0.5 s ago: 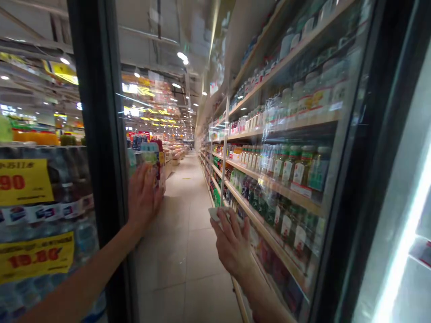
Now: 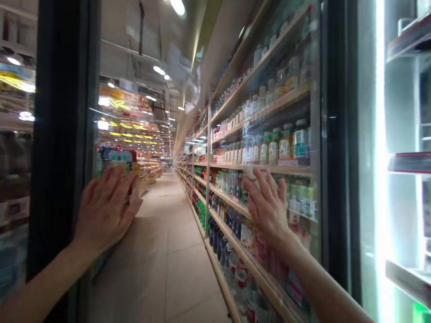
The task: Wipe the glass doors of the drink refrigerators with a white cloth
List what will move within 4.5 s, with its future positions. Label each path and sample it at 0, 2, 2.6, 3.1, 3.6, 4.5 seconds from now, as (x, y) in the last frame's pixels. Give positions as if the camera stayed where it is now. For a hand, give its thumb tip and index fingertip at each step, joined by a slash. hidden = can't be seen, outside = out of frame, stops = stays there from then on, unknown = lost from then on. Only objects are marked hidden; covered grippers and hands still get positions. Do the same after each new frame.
white cloth: (256, 172) hidden hidden (177, 187) (134, 223) (193, 272)
black-framed glass refrigerator door: (202, 153) hidden (225, 197) (207, 189) (185, 230) (199, 201)

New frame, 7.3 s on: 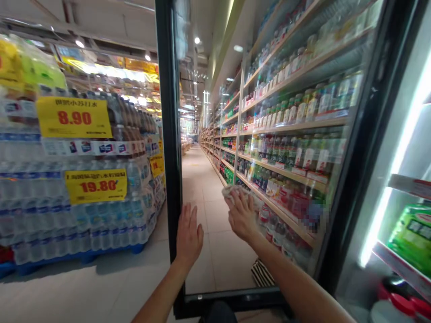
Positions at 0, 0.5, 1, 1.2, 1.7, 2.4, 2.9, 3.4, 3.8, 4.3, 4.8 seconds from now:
white cloth: (237, 194) (239, 196) (230, 200) (256, 183) (268, 194) (267, 192) (300, 186) (288, 179) (281, 194) (260, 203) (252, 215)
black-framed glass refrigerator door: (259, 139) (260, 132) (263, 130) (264, 131) (260, 136) (264, 132) (263, 123) (258, 123) (251, 130) (256, 136) (254, 135)
left hand: (198, 223)/(196, 207) (200, 215)/(199, 199) (212, 201)/(215, 185) (214, 202)/(215, 185) (215, 203)/(212, 187) (218, 192)/(217, 176) (227, 191)/(225, 180) (212, 199)/(209, 185) (211, 215)/(207, 199) (211, 228)/(209, 209) (210, 232)/(211, 212)
right hand: (227, 216)/(221, 203) (237, 209)/(231, 198) (228, 214)/(218, 203) (242, 201)/(239, 188) (259, 207)/(257, 194) (256, 204)/(256, 190) (283, 194)/(285, 183) (272, 193)/(273, 180) (261, 209)/(263, 194) (250, 222)/(248, 206) (245, 231)/(239, 215)

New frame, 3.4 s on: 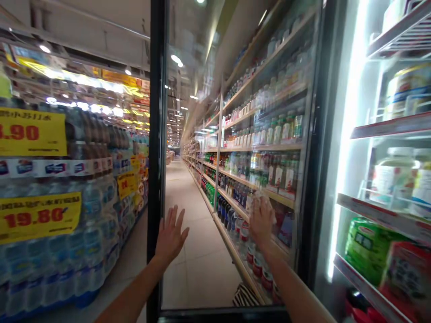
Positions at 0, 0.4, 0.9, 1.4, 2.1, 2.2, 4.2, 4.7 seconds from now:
white cloth: (261, 201) (254, 219) (235, 231) (226, 245) (216, 246) (213, 239) hidden hidden
black-framed glass refrigerator door: (232, 148) (225, 156) (228, 163) (227, 162) (227, 162) (232, 158) hidden hidden
left hand: (186, 228)/(184, 212) (183, 250)/(177, 233) (180, 268)/(176, 247) (179, 274)/(179, 249) (209, 280)/(214, 254) (214, 268)/(214, 242) unknown
right hand: (248, 217)/(248, 202) (237, 236)/(237, 220) (224, 254)/(222, 236) (220, 265)/(213, 247) (209, 268)/(197, 251) (206, 273)/(196, 253) unknown

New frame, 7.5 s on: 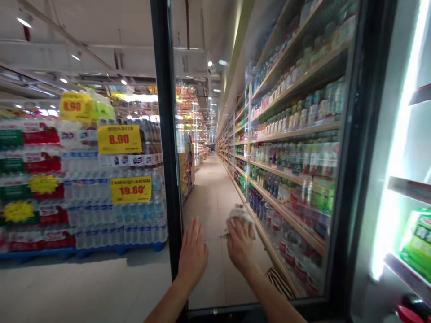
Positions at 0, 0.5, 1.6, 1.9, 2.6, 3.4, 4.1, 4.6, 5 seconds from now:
white cloth: (240, 218) (244, 217) (232, 245) (236, 244) (244, 197) (233, 219) (242, 206) (274, 200) (262, 212)
black-framed glass refrigerator door: (257, 144) (253, 143) (251, 150) (251, 150) (251, 150) (251, 150) (253, 147) (251, 150) (249, 148)
left hand: (200, 243)/(204, 222) (212, 242)/(216, 222) (231, 247)/(235, 236) (231, 253)/(228, 235) (221, 226)/(218, 208) (232, 224)/(227, 223) (212, 226)/(215, 211) (211, 224)/(215, 208) (214, 229)/(217, 211)
right hand: (232, 236)/(227, 222) (239, 230)/(234, 219) (242, 245)/(235, 244) (238, 243)/(236, 238) (238, 219)/(228, 204) (241, 220)/(240, 209) (242, 219)/(230, 210) (266, 209)/(268, 195) (263, 223)/(259, 211)

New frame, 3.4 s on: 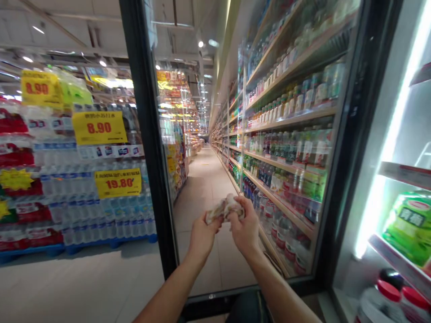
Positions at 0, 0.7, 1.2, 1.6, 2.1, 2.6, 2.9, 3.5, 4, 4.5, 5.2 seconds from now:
white cloth: (225, 210) (235, 196) (268, 190) (255, 202) (324, 195) (278, 184) (217, 230) (191, 196) (181, 161) (203, 164) (235, 152)
black-framed glass refrigerator door: (244, 135) (246, 133) (244, 136) (242, 134) (242, 134) (247, 134) (248, 137) (245, 135) (247, 129) (251, 120) (252, 126)
left hand: (224, 215)/(219, 214) (203, 218)/(206, 202) (202, 216)/(206, 199) (206, 221)/(209, 202) (203, 221)/(209, 204) (200, 227)/(207, 209) (188, 241)/(193, 219) (169, 234)/(171, 214) (165, 203)/(162, 181) (180, 191)/(181, 167) (193, 194)/(191, 173)
right hand: (234, 211)/(232, 200) (234, 210)/(223, 201) (258, 199)/(261, 185) (256, 213)/(252, 201) (313, 194)/(323, 179) (269, 192)/(275, 179) (217, 239)/(205, 235) (187, 214)/(176, 206) (176, 178)/(164, 167) (204, 172)/(189, 163) (227, 168)/(218, 154)

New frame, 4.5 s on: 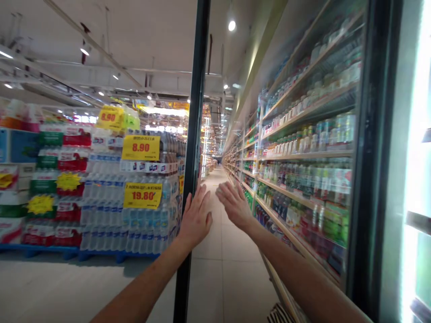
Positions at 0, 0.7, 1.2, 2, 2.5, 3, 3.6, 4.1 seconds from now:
white cloth: (228, 190) (256, 183) (256, 199) (314, 205) (294, 196) (283, 180) (256, 166) (224, 176)
black-framed glass refrigerator door: (273, 160) (272, 163) (266, 165) (263, 163) (264, 162) (266, 161) (271, 162) (272, 157)
left hand: (207, 212)/(212, 192) (215, 217)/(217, 197) (215, 217)/(216, 198) (219, 218)/(217, 199) (219, 218)/(217, 199) (214, 220)/(218, 201) (208, 211)/(213, 192) (199, 209)/(204, 188)
right hand: (227, 198)/(216, 189) (248, 196)/(241, 183) (254, 207)/(247, 195) (305, 211)/(308, 196) (290, 206)/(286, 192) (277, 188)/(274, 174) (250, 179)/(247, 165) (224, 185)/(213, 176)

